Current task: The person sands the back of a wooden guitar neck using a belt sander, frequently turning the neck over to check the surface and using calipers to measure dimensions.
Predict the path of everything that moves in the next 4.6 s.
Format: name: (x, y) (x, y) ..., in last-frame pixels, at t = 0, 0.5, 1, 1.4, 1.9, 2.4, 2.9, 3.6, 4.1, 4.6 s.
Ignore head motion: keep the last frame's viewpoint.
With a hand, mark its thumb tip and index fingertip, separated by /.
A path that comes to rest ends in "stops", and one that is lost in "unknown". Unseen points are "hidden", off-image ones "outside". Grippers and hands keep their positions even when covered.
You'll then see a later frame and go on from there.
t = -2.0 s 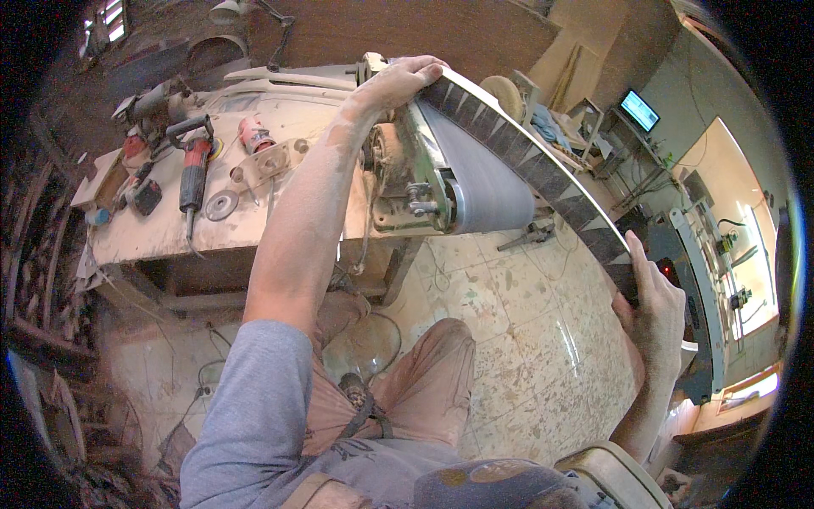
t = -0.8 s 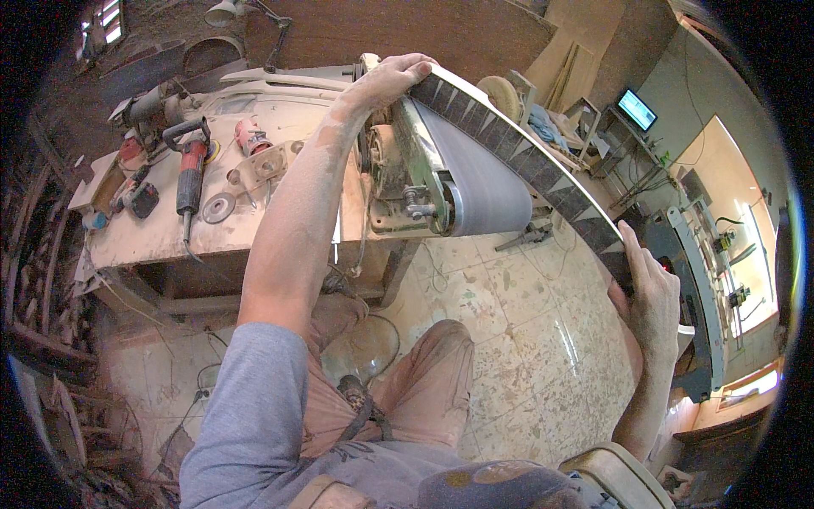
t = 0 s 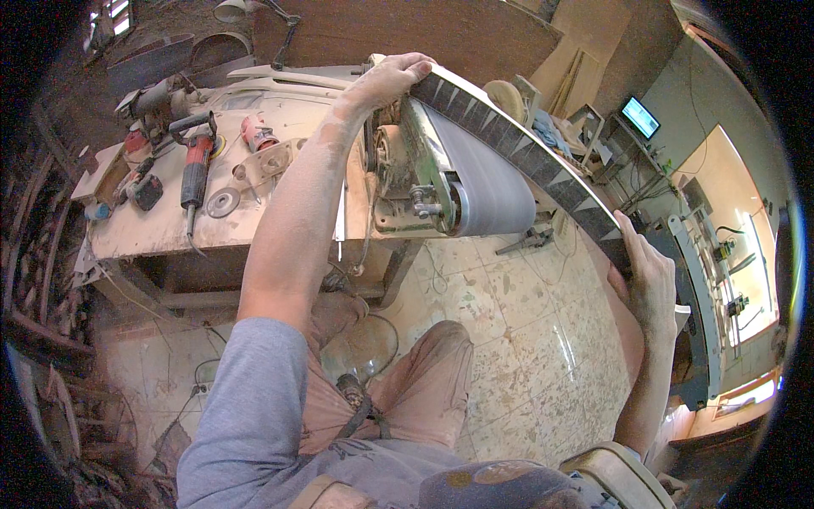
wooden guitar neck with dark inlaid fretboard: (544, 165) (548, 168) (554, 174) (559, 180) (551, 178) (546, 175) (554, 173) (560, 173) (555, 167) (546, 165)
left hand: (429, 64)/(434, 69) (434, 67)/(438, 71) (440, 68)/(446, 72) (446, 70)/(450, 75) (438, 68)/(444, 72) (431, 65)/(436, 70) (441, 68)/(447, 73) (449, 70)/(449, 75) (440, 67)/(443, 72) (431, 66)/(433, 69)
right hand: (618, 269)/(622, 211) (619, 271)/(624, 213) (624, 282)/(629, 220) (626, 293)/(634, 229) (617, 296)/(628, 228) (613, 288)/(623, 219) (621, 282)/(628, 219) (630, 277)/(634, 213) (626, 270)/(629, 208) (621, 273)/(622, 207)

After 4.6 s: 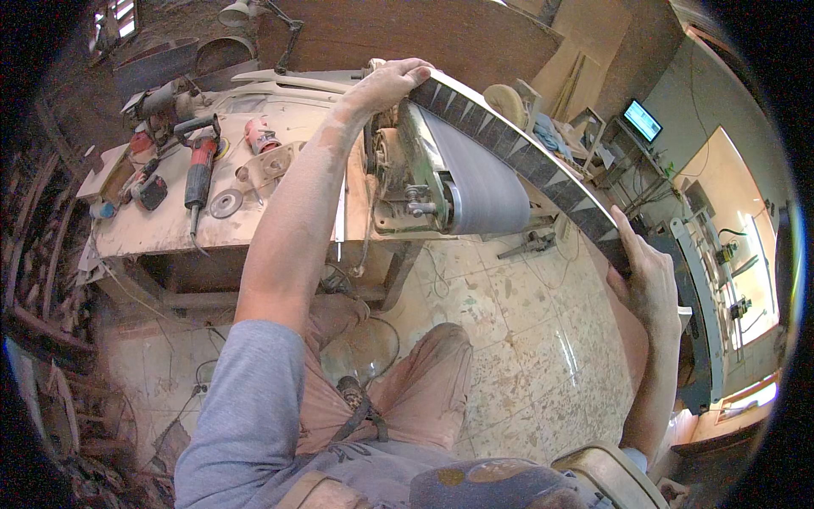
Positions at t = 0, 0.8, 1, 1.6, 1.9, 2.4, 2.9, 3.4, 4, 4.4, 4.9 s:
wooden guitar neck with dark inlaid fretboard: (542, 165) (546, 173) (555, 175) (627, 227) (635, 281) (629, 273) (653, 254) (671, 240) (648, 214) (536, 77) (490, 77)
left hand: (428, 69)/(431, 73) (434, 69)/(440, 74) (443, 74)/(448, 77) (552, 70)/(590, 131) (662, 290)/(657, 320) (656, 300)/(653, 322) (626, 358)/(635, 269) (574, 353)/(593, 341) (524, 309)/(580, 324) (440, 336)/(470, 346) (394, 339)/(405, 336)
right hand: (619, 273)/(618, 206) (619, 285)/(622, 216) (623, 290)/(627, 220) (638, 279)/(649, 251) (612, 256)/(620, 239) (612, 259)/(619, 240) (641, 282)/(618, 274) (681, 256)/(647, 232) (633, 259)/(640, 206) (527, 117)/(546, 103) (495, 115)/(507, 99)

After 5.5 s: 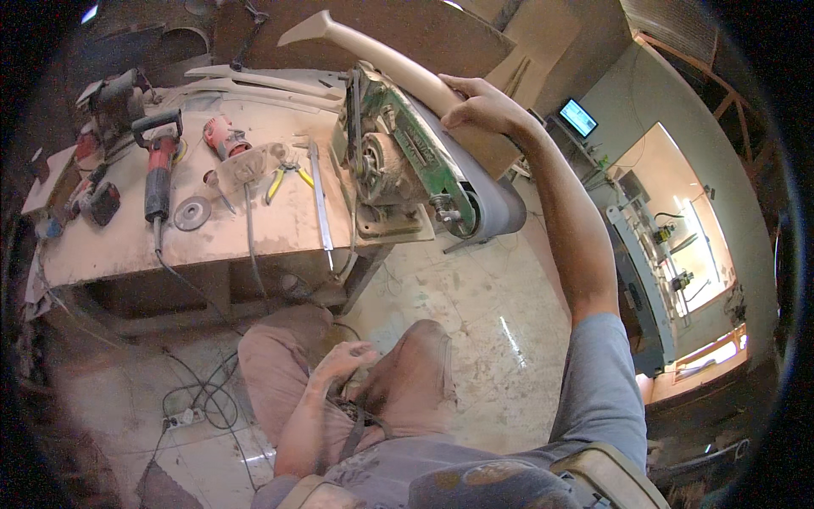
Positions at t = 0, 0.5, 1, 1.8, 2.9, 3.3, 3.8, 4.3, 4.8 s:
wooden guitar neck with dark inlaid fretboard: (415, 80) (398, 81) (391, 79) (392, 79) (393, 78) (399, 75) (395, 73) (394, 75) (389, 77)
left hand: (374, 356)/(369, 346) (366, 359)/(358, 351) (363, 365)/(352, 357) (362, 370)/(349, 362) (358, 368)/(349, 362) (368, 368)/(355, 359) (371, 371)/(358, 364) (367, 372)/(354, 366) (366, 374)/(350, 365)
right hand: (447, 120)/(433, 84) (437, 122)/(437, 104) (433, 119)/(430, 103) (433, 119)/(432, 105) (430, 115)/(432, 102) (446, 110)/(449, 109) (447, 105)/(450, 109) (438, 105)/(439, 106) (424, 106)/(427, 100)

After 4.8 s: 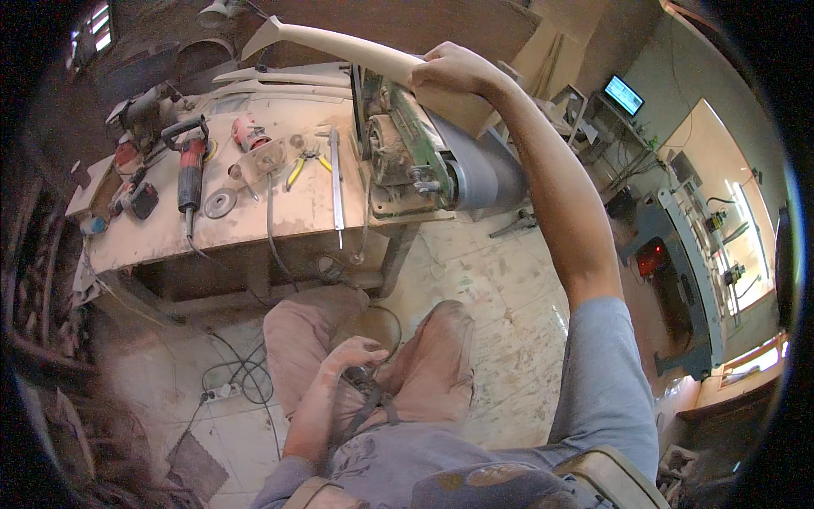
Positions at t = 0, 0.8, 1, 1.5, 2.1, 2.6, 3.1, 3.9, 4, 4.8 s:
wooden guitar neck with dark inlaid fretboard: (379, 59) (396, 57) (392, 56) (388, 56) (384, 61) (378, 61) (378, 59) (381, 57) stops
right hand: (416, 81)/(425, 76) (422, 79)/(436, 72) (422, 81)/(433, 74) (424, 81)/(432, 74) (436, 90)/(444, 85) (434, 96)/(436, 85) (430, 94)/(435, 84) (425, 89)/(431, 79) stops

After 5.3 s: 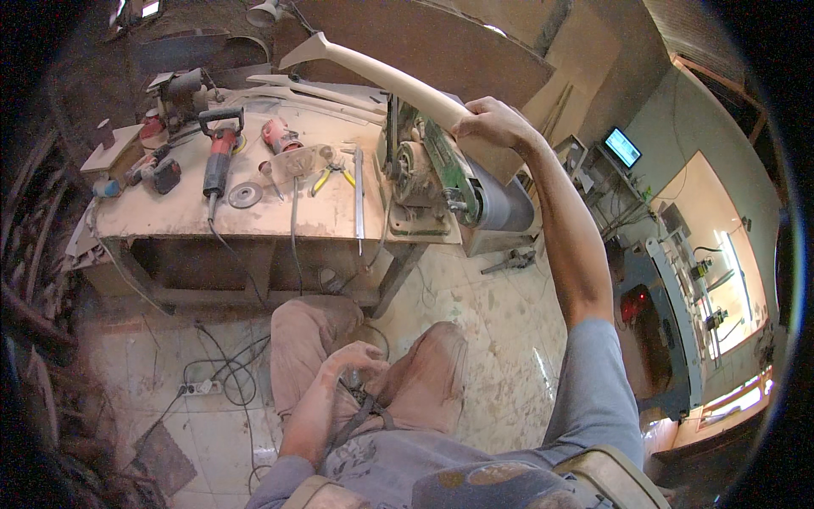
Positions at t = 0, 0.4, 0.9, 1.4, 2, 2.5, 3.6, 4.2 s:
wooden guitar neck with dark inlaid fretboard: (420, 95) (459, 79) (471, 124) (458, 128) (378, 150) (361, 147) (453, 84) (431, 93)
left hand: (385, 366)/(380, 353) (347, 193)/(371, 189) (521, 114)/(477, 103) (488, 114)/(463, 122) (402, 121)/(381, 133) (380, 127)/(358, 132) (421, 98)/(424, 99) (312, 153)/(323, 148)
right hand: (459, 134)/(463, 125) (511, 114)/(484, 131) (488, 208)/(448, 206) (493, 242)/(449, 233) (430, 260)/(397, 243) (409, 288)/(382, 258) (500, 146)/(487, 139) (466, 120)/(473, 113)

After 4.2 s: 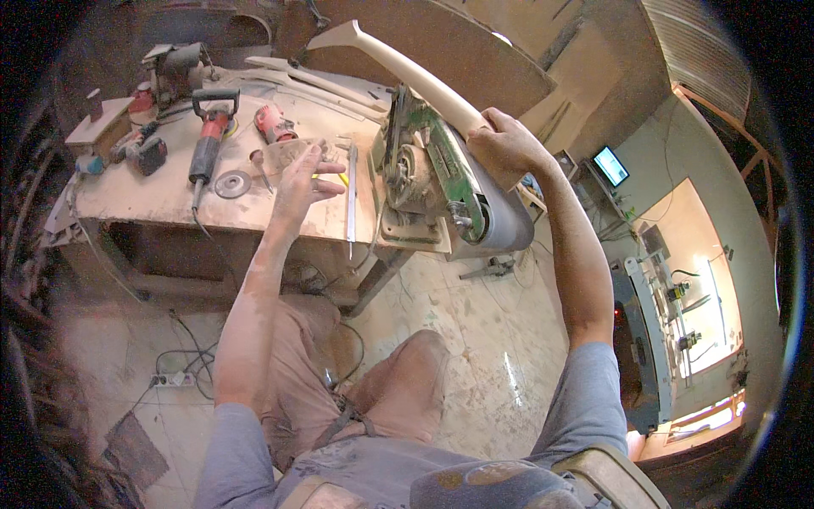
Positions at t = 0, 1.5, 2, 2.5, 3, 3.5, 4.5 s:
left hand: (312, 147)/(322, 142) (315, 177)/(330, 171) (311, 178)/(325, 173) (315, 179)/(329, 174) (314, 180)/(325, 178) (308, 184)/(323, 180) (306, 186)/(323, 181)
right hand: (476, 130)/(481, 123) (472, 137)/(476, 130) (465, 133)/(467, 128) (465, 133)/(466, 128) (466, 133)/(471, 130) (470, 135)/(474, 129) (476, 143)/(479, 134)

